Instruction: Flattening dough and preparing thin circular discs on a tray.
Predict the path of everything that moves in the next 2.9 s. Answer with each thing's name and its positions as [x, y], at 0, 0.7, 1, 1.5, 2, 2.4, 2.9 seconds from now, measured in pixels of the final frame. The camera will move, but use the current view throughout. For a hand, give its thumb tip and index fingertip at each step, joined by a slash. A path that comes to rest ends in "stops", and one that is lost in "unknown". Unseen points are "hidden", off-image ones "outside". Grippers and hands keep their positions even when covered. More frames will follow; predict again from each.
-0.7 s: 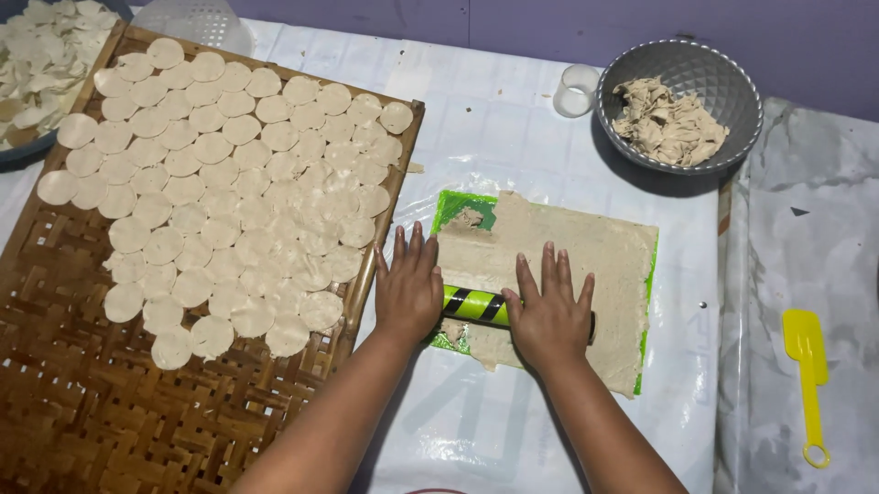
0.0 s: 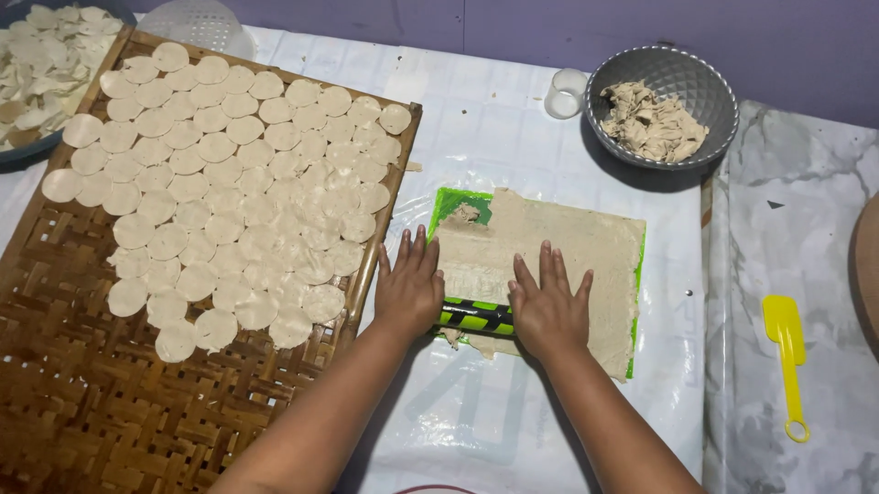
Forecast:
green and black striped rolling pin: [494, 320] [485, 352] [495, 286] [495, 249] [506, 218] [500, 217] [501, 252]
left hand: [438, 272]/[432, 238] [428, 360]/[429, 321] [435, 288]/[439, 254] [449, 225]/[442, 201] [460, 169]/[451, 143] [448, 147]/[440, 123] [442, 236]/[437, 205]
right hand: [513, 284]/[520, 256] [516, 379]/[508, 330] [522, 313]/[526, 275] [500, 244]/[534, 215] [514, 176]/[530, 151] [521, 234]/[522, 204] [516, 277]/[517, 240]

